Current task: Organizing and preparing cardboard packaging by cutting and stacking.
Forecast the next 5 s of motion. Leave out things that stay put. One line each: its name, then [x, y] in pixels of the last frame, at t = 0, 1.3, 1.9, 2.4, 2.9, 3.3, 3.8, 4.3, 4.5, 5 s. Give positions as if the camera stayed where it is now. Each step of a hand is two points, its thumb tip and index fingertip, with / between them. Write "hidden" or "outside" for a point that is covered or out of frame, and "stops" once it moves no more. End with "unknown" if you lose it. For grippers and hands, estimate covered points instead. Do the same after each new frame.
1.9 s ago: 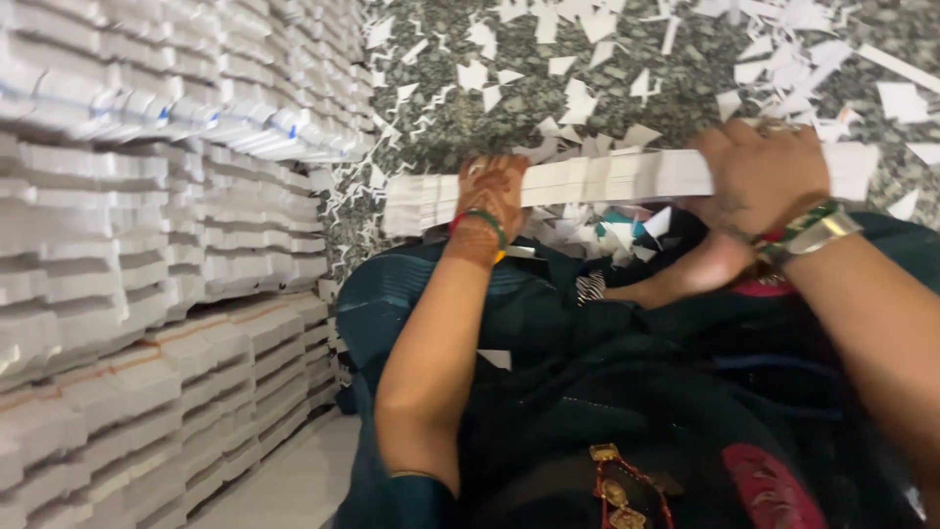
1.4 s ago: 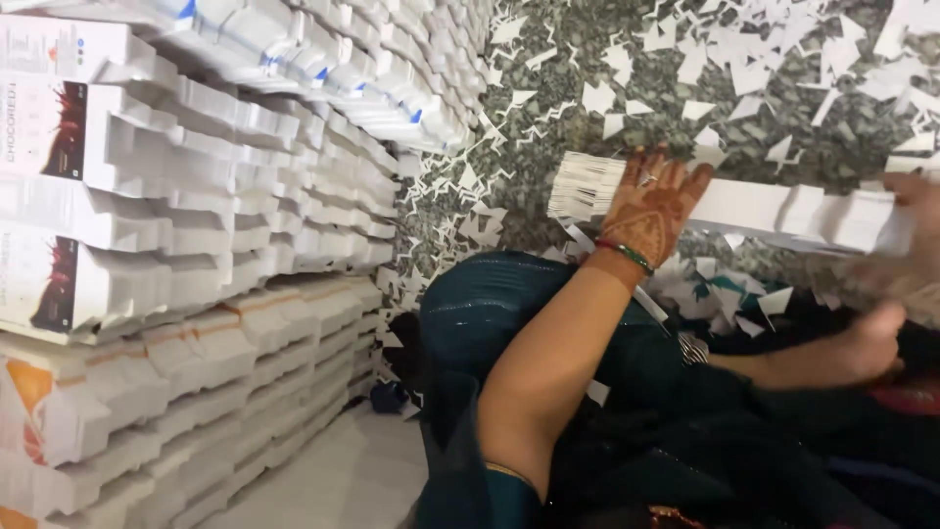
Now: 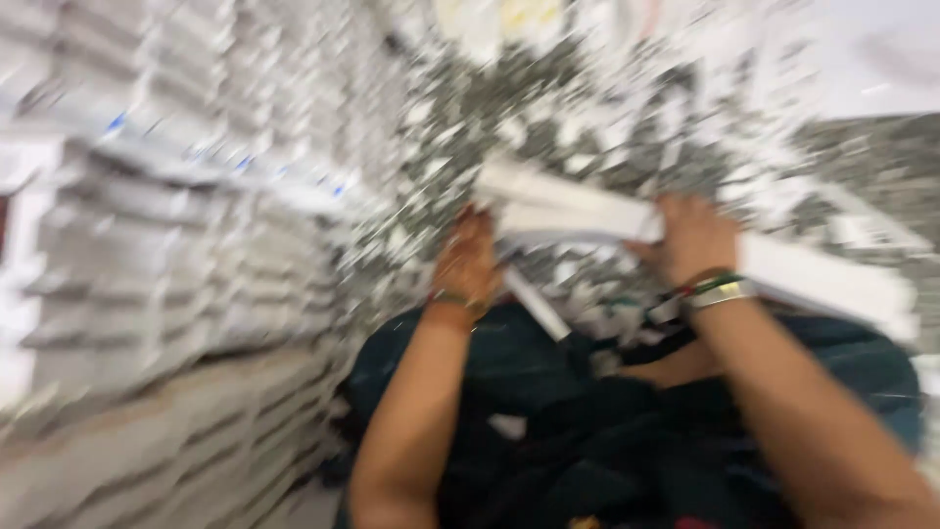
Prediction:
long stack of white die-cut carton blanks with orange print: [690, 245] [686, 224] [691, 214] [690, 218] [697, 220] [684, 223] [681, 220] [687, 222] [692, 222] [698, 225]
left hand: [504, 264]/[485, 209] [498, 233]/[493, 231] [540, 255]/[527, 247] [533, 263]/[525, 273] [547, 265]/[546, 271] [488, 221]/[461, 191] [511, 214]/[498, 180] [520, 221]/[506, 222] [512, 234]/[508, 238] [507, 251]/[522, 247]
right hand: [625, 247]/[659, 204] [631, 237]/[665, 192] [646, 248]/[690, 195] [645, 250]/[686, 194] [649, 246]/[686, 193] [635, 246]/[674, 194] [643, 251]/[684, 190] stops

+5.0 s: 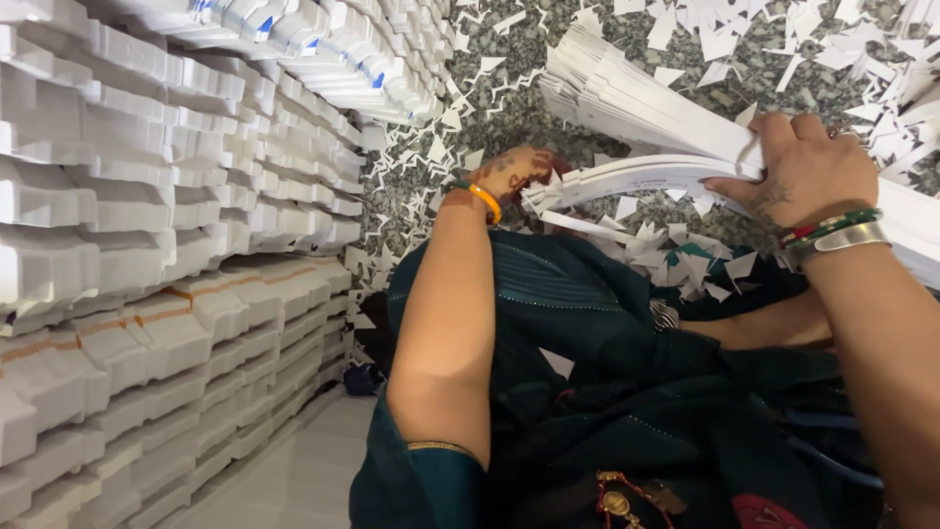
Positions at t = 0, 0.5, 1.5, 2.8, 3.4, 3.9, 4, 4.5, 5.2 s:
long stack of white die-cut carton blanks with orange print: [771, 162] [764, 159] [758, 162] [755, 163] [764, 161] [760, 162] [762, 162] [758, 161] [750, 172]
left hand: [539, 173]/[556, 170] [565, 195]/[571, 194] [560, 182]/[558, 183] [554, 116]/[522, 117] [525, 141]/[512, 126] [552, 126]/[537, 123] [548, 134]/[536, 127] [486, 118]/[461, 98] [558, 196]/[575, 96]
right hand: [704, 192]/[771, 120] [704, 192]/[766, 122] [700, 191]/[769, 119] [692, 187]/[760, 122] [698, 188]/[764, 125] [699, 194]/[768, 130] [701, 191]/[766, 127] [697, 194]/[761, 127] [698, 206]/[735, 115]

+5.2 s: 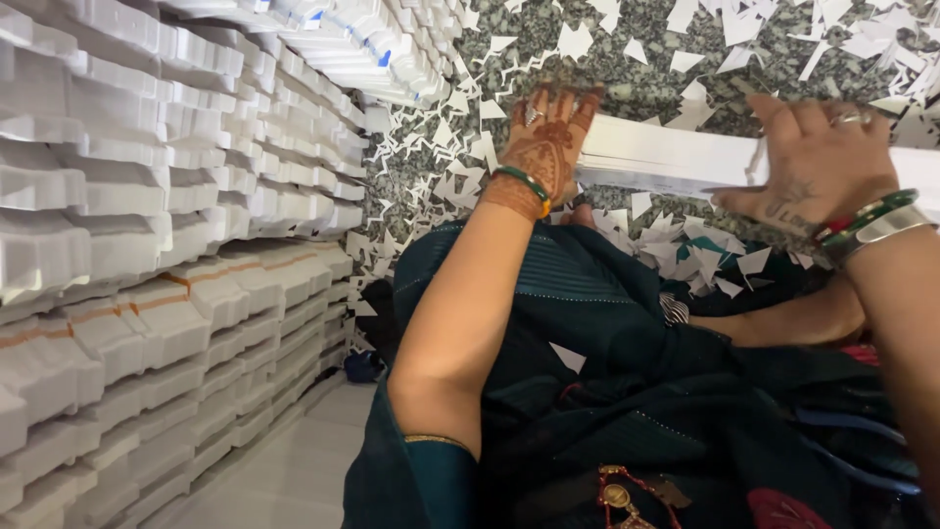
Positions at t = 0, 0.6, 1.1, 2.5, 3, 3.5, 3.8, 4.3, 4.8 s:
left hand: [572, 185]/[595, 83] [561, 145]/[548, 71] [556, 152]/[557, 86] [581, 122]/[554, 123] [483, 79]/[516, 89] [541, 84]/[515, 35] [573, 135]/[554, 57] [573, 159]/[559, 86] [555, 126]/[553, 95]
right hand: [716, 200]/[759, 107] [707, 186]/[760, 132] [709, 182]/[769, 125] [707, 195]/[754, 142] [713, 190]/[763, 131] stops

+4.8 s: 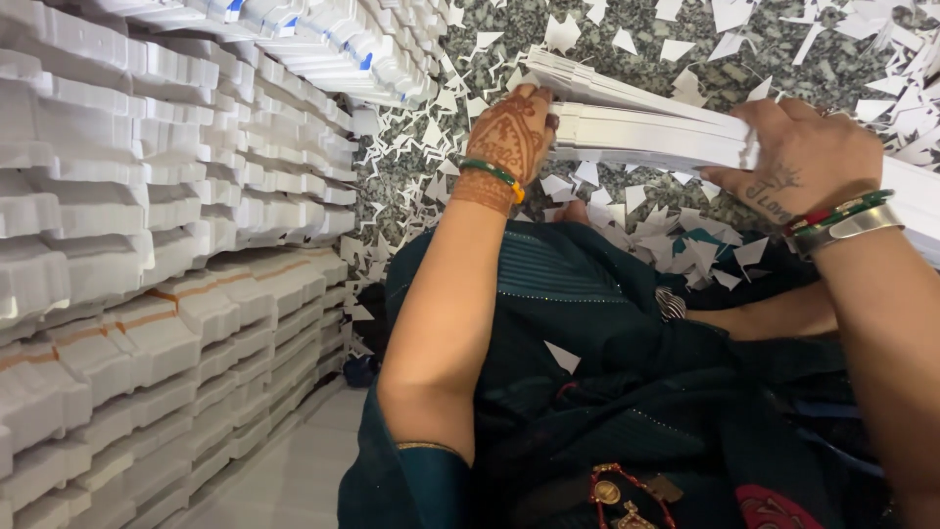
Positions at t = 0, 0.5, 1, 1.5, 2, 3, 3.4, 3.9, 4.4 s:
long stack of white die-cut carton blanks with orange print: [761, 148] [760, 158] [764, 156] [760, 156] [764, 162] [759, 162] [761, 161] [750, 169] [751, 164]
left hand: [546, 125]/[543, 93] [541, 116]/[534, 120] [482, 78]/[483, 73] [548, 109]/[551, 71] [558, 135]/[559, 118] [556, 138]/[537, 137] [545, 101]/[540, 134] [553, 120]/[527, 126] [539, 81]/[483, 47]
right hand: [700, 178]/[749, 117] [700, 187]/[746, 125] [700, 186]/[746, 126] [699, 184]/[750, 126] [702, 189]/[739, 132] [703, 195]/[738, 136] [702, 195]/[745, 128] [697, 200]/[731, 142] [688, 190]/[730, 136]

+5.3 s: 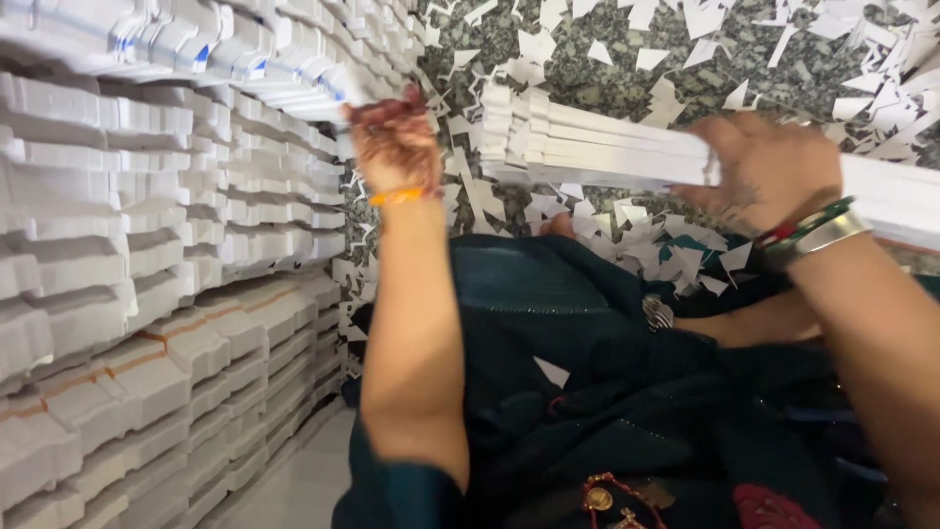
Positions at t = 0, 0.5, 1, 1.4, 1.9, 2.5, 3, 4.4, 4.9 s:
long stack of white die-cut carton blanks with orange print: [720, 162] [723, 165] [763, 180] [762, 172] [761, 171] [885, 123] outside hidden hidden
left hand: [388, 99]/[404, 92] [622, 193]/[628, 101] [632, 178]/[644, 102] [706, 199]/[707, 98] [666, 186]/[689, 100] [495, 125]/[481, 100] [519, 138]/[502, 110] [506, 148]/[489, 124] [513, 154]/[496, 128]
right hand: [675, 195]/[704, 134] [674, 196]/[706, 126] [785, 232]/[845, 156] [749, 207]/[794, 122] [725, 200]/[789, 150] [871, 188]/outside outside unknown

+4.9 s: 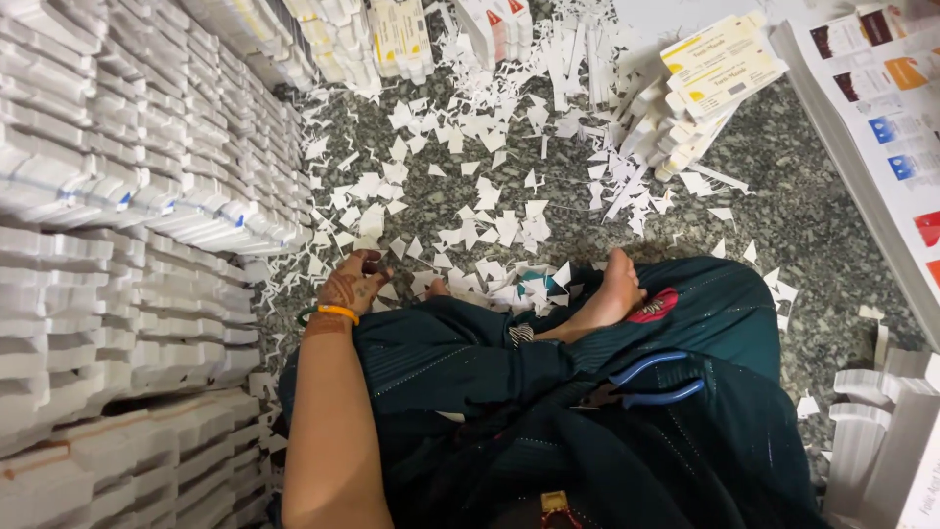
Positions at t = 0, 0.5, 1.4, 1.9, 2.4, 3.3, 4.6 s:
small bundle of yellow-and-white carton blanks: [720, 65] [720, 65] [697, 76] [710, 79] [544, 42] [440, 223] [428, 225]
left hand: [392, 273]/[378, 257] [396, 277]/[379, 263] [467, 256]/[462, 249] [476, 261]/[465, 246] [476, 261]/[463, 246] [474, 266]/[461, 225] [492, 265]/[488, 240]

